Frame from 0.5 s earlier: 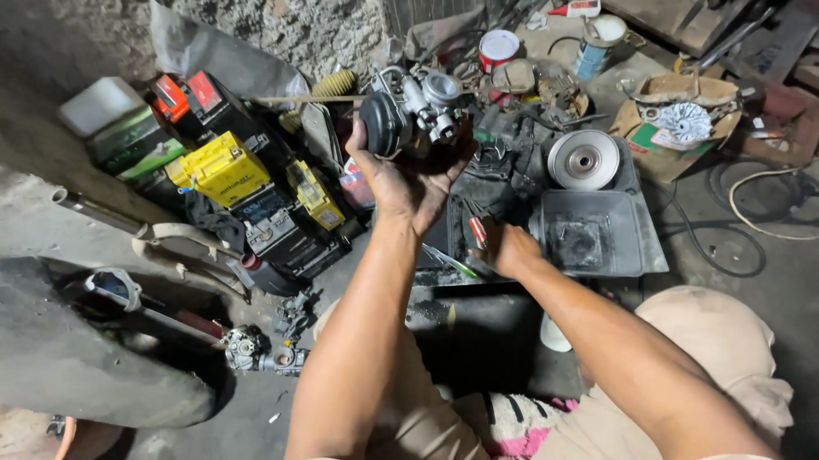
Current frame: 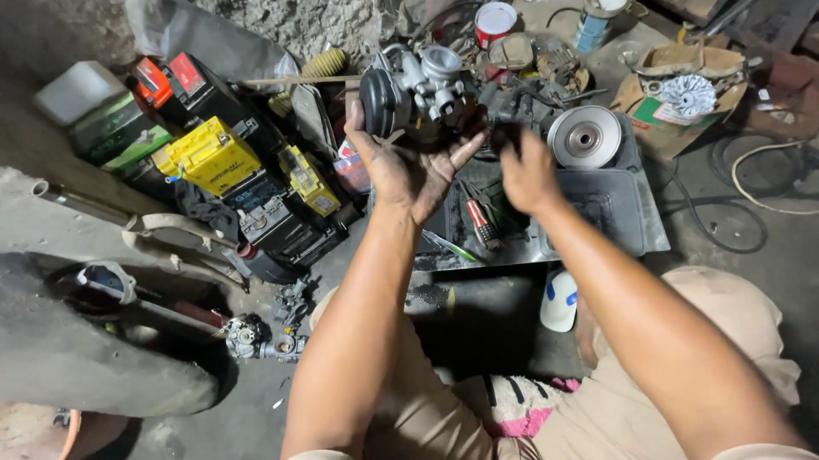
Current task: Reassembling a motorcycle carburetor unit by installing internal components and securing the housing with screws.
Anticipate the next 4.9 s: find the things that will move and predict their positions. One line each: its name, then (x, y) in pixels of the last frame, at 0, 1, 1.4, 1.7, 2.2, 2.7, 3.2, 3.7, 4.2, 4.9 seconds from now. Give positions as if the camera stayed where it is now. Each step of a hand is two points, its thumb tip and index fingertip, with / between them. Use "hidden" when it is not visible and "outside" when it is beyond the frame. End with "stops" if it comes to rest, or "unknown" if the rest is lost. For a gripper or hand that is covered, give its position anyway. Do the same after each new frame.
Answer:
silver carburetor with black cap: (417, 92) (503, 111) (488, 109) (483, 105) (489, 137) (481, 122) (481, 126) (469, 118) (484, 127) (487, 126)
left hand: (345, 96)/(434, 83) (431, 92)/(485, 96) (442, 96)/(484, 98) (439, 98)/(480, 101) (477, 110)/(441, 117) (428, 95)/(449, 125) (444, 108)/(445, 113) (417, 103)/(418, 102) (437, 114)/(436, 108) (439, 115)/(433, 108)
right hand: (502, 138)/(496, 129) (535, 134)/(548, 62) (519, 144)/(546, 57) (545, 116)/(548, 71) (522, 140)/(530, 90) (572, 188)/(589, 186) (570, 210)/(575, 212) (576, 147)/(578, 139) (537, 105)/(541, 91) (544, 106)/(549, 89)

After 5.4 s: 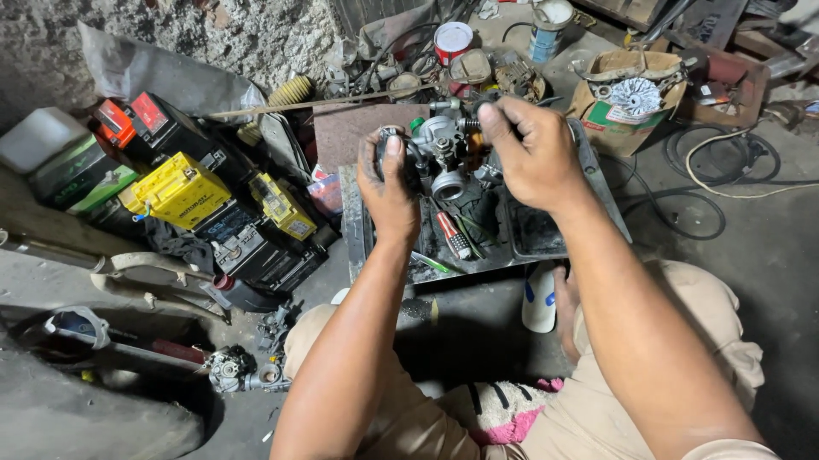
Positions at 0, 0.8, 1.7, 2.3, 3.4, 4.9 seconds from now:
silver carburetor with black cap: (439, 147) (445, 147) (446, 148) (444, 148) (444, 136) (409, 130)
small screw with coil spring: (471, 124) (479, 124) (480, 126) (479, 124) (482, 114) (450, 121)
left hand: (399, 141)/(404, 135) (407, 142)/(409, 136) (410, 143)/(411, 137) (409, 140)/(408, 135) (409, 127)/(398, 100) (431, 129)/(373, 127)
right hand: (484, 112)/(485, 143) (497, 101)/(495, 145) (495, 104)/(496, 144) (494, 107)/(497, 142) (500, 103)/(503, 132) (471, 92)/(467, 139)

